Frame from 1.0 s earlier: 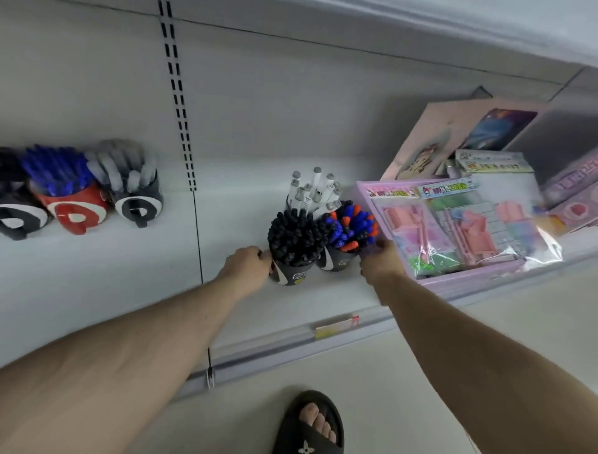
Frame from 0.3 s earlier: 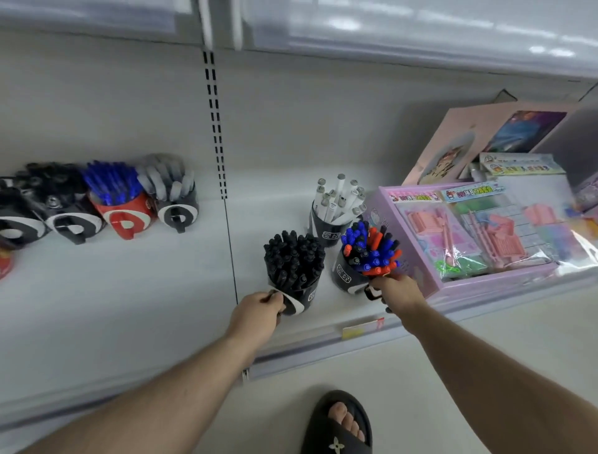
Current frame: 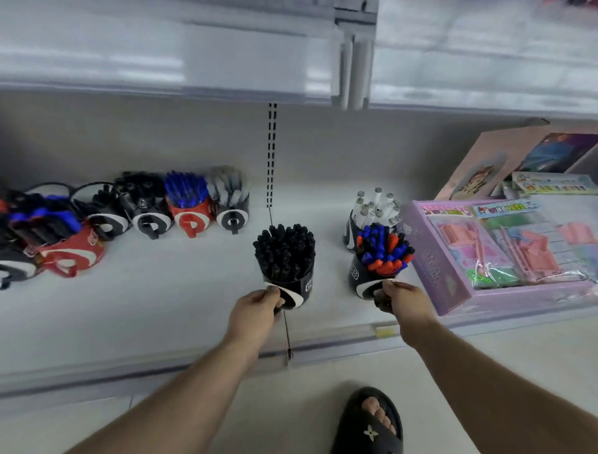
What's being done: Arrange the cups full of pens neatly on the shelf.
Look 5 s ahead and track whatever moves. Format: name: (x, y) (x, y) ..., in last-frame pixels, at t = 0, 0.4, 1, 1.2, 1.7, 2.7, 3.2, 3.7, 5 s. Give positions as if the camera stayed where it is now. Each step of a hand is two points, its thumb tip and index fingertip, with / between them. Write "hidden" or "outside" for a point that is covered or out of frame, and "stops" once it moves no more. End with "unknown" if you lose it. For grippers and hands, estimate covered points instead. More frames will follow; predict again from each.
black cup of black pens: (286, 266) (155, 290) (124, 246) (117, 236) (114, 234) stops
black cup of blue and orange pens: (379, 262) (269, 266) (201, 261) (187, 252) (161, 238) stops
black cup of white pens: (372, 217) (372, 217) (372, 217) (372, 217) (372, 217) (372, 217) (372, 225) (337, 230) (218, 224)
left hand: (273, 289)/(281, 302) (150, 319)/(161, 332) (120, 273)/(128, 279) (116, 264)/(124, 269) (106, 258)/(120, 263) (295, 264)/(295, 253) (299, 291)/(301, 280) (254, 302)/(254, 289) (187, 294)/(177, 261)
right hand: (383, 287)/(375, 295) (278, 291)/(273, 303) (215, 287)/(205, 301) (198, 279)/(189, 290) (167, 263)/(156, 272) (355, 263)/(348, 266) (374, 243)/(395, 227) (341, 260)/(333, 267) (211, 249)/(204, 257)

